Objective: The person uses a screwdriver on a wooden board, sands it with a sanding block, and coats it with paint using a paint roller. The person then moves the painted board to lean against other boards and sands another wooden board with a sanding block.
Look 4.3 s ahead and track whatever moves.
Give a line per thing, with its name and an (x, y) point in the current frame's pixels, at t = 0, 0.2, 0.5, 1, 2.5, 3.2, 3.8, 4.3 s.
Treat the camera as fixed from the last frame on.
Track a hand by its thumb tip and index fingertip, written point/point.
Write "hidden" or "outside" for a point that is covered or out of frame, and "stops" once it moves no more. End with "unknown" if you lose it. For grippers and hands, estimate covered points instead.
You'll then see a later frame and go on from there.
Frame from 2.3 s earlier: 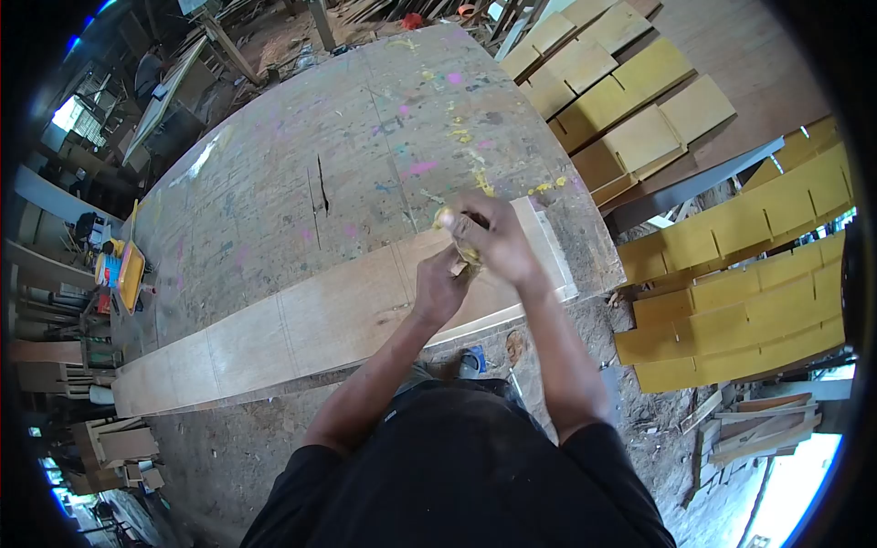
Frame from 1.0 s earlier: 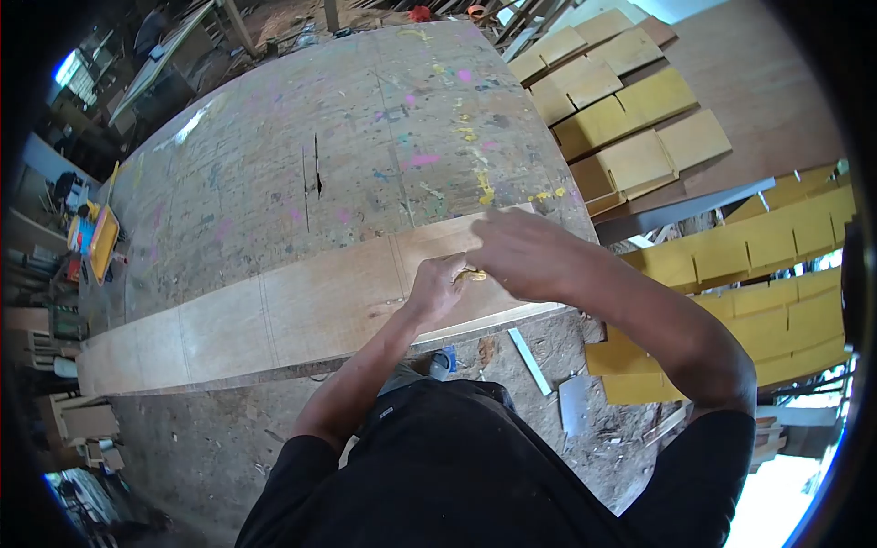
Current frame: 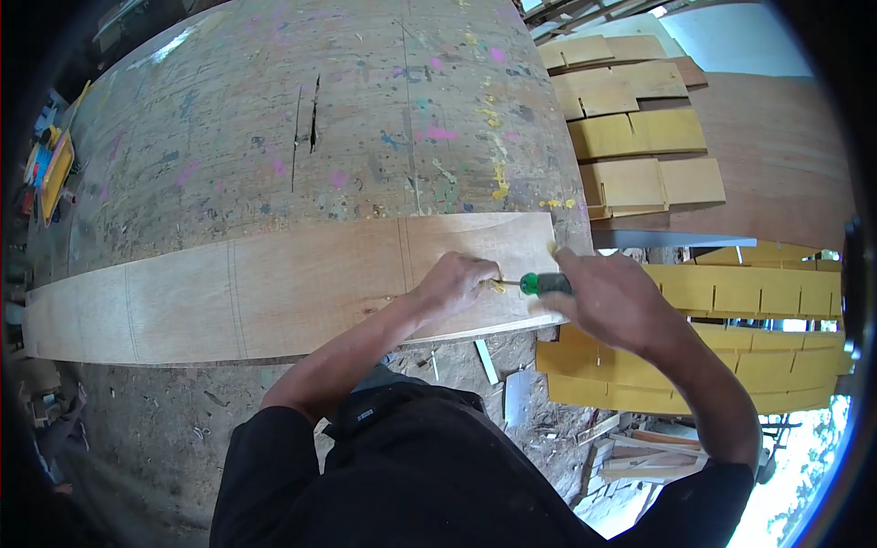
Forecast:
green-handled screwdriver: (537, 284) (523, 287) (529, 292) (533, 283) (533, 289) (546, 291) (531, 296) (543, 307)
right hand: (556, 301)/(559, 282) (544, 317)/(538, 295) (564, 314)/(555, 291) (553, 304)/(550, 288) (566, 300)/(555, 272) (556, 280)/(552, 267) (556, 290)/(553, 282) (548, 302)/(546, 291)

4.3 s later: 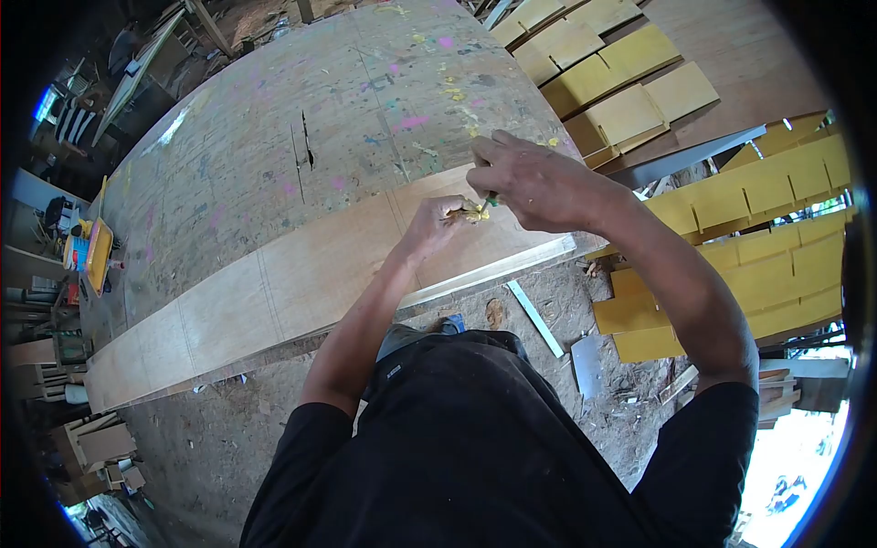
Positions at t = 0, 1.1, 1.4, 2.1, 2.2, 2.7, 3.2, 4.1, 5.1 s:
green-handled screwdriver: (491, 197) (504, 198) (511, 190) (505, 180) (513, 182) (512, 183) (505, 185) (508, 170) (505, 181)
right hand: (493, 192)/(487, 182) (529, 182)/(519, 172) (521, 175)/(521, 162) (503, 182)/(499, 169) (518, 163)/(519, 153) (530, 171)/(532, 160) (516, 172)/(512, 162) (512, 172)/(505, 158) (493, 172)/(507, 148)

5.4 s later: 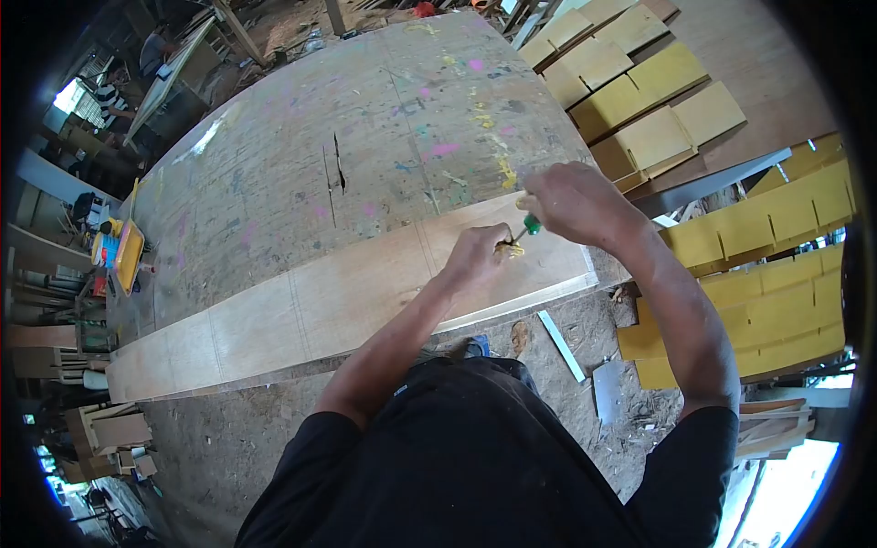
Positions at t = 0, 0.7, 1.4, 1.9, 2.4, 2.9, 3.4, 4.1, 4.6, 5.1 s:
green-handled screwdriver: (530, 223) (531, 222) (518, 223) (518, 228) (514, 231) (510, 233) (506, 235) (546, 219) (527, 227) (527, 225)
left hand: (508, 251)/(503, 245) (509, 249)/(498, 241) (500, 247)/(509, 235) (503, 251)/(512, 228) (502, 254)/(511, 235) (499, 256)/(510, 232) (490, 259)/(502, 245) (496, 259)/(493, 254) (450, 263)/(431, 266) (312, 254)/(312, 266)
right hand: (533, 210)/(544, 196) (545, 203)/(534, 190) (524, 223)/(522, 212) (538, 211)/(532, 202) (547, 222)/(532, 210) (512, 217)/(497, 210) (521, 230)/(503, 221) (560, 223)/(567, 217) (535, 243)/(543, 226) (522, 239)/(533, 226)

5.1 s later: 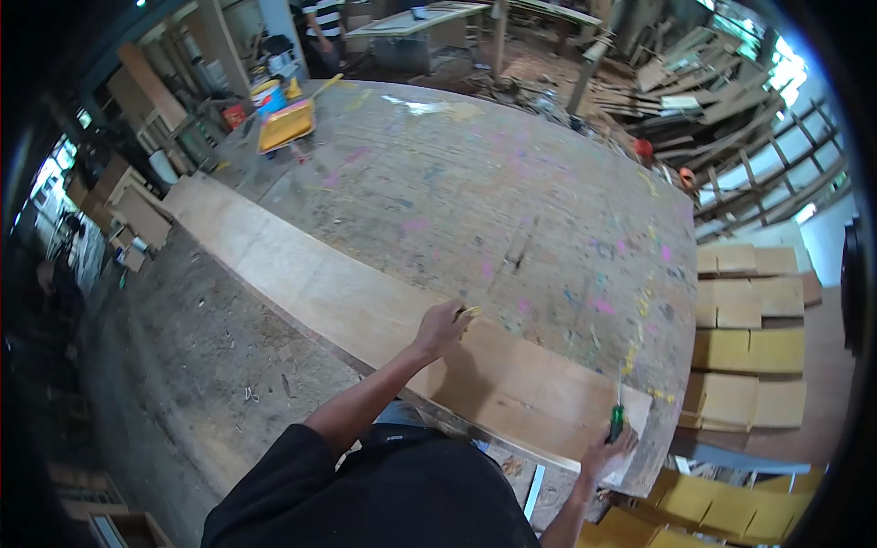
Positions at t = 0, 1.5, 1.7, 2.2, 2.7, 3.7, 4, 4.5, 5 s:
green-handled screwdriver: (617, 415) (439, 202) (414, 201) (403, 204) stops
long plywood board: (329, 292) (244, 242) (233, 235) (253, 244) (211, 214) (256, 244) (254, 242) (280, 267) (308, 279)
sanding block: hidden (206, 164) (206, 164) (206, 164) (206, 164) (223, 178) (230, 184) (275, 305) (335, 368)
left hand: (475, 313)/(464, 319) (318, 252)/(310, 244) (314, 248)/(308, 239) (276, 239)/(275, 224) (199, 174)/(192, 170) (205, 155)/(203, 153) (223, 183)/(227, 178) (261, 284)/(271, 270) (306, 332)/(311, 326)
right hand: (610, 426)/(623, 423) (425, 206)/(431, 195) (383, 217)/(394, 208) (328, 246)/(341, 253) (274, 234)/(290, 221) (268, 230)/(279, 222) (265, 229)/(277, 221) (254, 308)/(270, 309) (312, 363)/(337, 374)

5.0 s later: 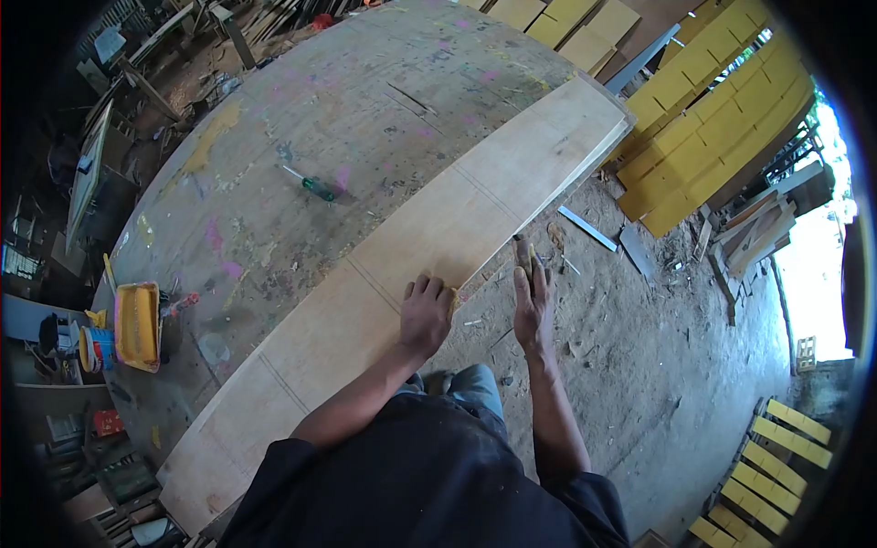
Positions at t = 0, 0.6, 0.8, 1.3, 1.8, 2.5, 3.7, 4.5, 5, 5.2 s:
long plywood board: (384, 288) (396, 282) (389, 280) (384, 281) (408, 265) (496, 186) (497, 178) (486, 186) (474, 200) (465, 208)
sanding block: (522, 253) (471, 264) (397, 337) (421, 320) (499, 219) (581, 121) (571, 97) (581, 80) (562, 100) (556, 106)
left hand: (454, 303)/(450, 292) (367, 361)/(367, 350) (344, 290)/(335, 272) (353, 287)/(341, 267) (354, 287)/(341, 266) (460, 177)/(448, 168) (457, 181)/(447, 168) (458, 179)/(446, 166) (445, 178)/(427, 171) (436, 178)/(417, 174)
right hand: (519, 272)/(531, 250) (485, 288)/(481, 266) (423, 361)/(405, 342) (436, 337)/(421, 321) (506, 237)/(499, 227) (585, 131)/(584, 126) (577, 107)/(575, 97) (572, 88)/(572, 82) (560, 112)/(558, 100) (554, 114)/(550, 98)

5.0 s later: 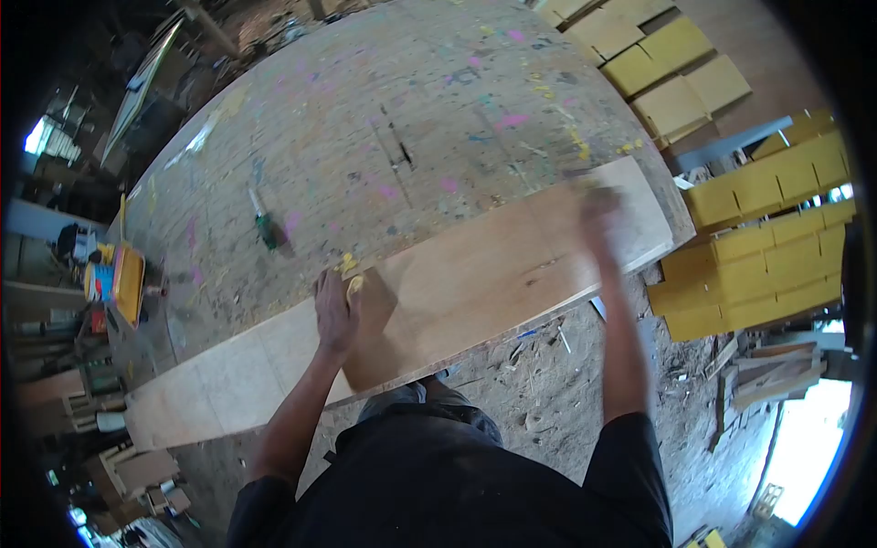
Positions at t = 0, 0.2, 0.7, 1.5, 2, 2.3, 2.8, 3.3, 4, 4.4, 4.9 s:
long plywood board: (384, 319) (370, 325) (319, 350) (274, 368) (266, 375) (276, 370) (299, 362) (350, 335) (298, 356) (238, 392) (194, 421)
sanding block: (589, 190) (570, 203) (605, 200) (246, 364) (322, 336) (482, 300) (397, 323) (392, 304) (627, 169) (365, 276) (230, 363)
left hand: (356, 286)/(341, 270) (345, 284)/(331, 269) (235, 354)/(218, 341) (229, 360)/(218, 349) (223, 362)/(217, 351) (228, 362)/(221, 351) (231, 359)/(222, 349) (295, 343)/(269, 328) (298, 338)/(275, 323) (267, 354)/(244, 346) (214, 408)/(194, 404)
right hand: (577, 209)/(581, 191) (560, 215)/(564, 190) (585, 210)/(589, 190) (274, 368)/(272, 355) (344, 360)/(333, 342) (472, 330)/(478, 315) (424, 348)/(420, 331) (455, 292)/(453, 282) (606, 189)/(612, 169) (386, 286)/(375, 265) (247, 372)/(236, 358)

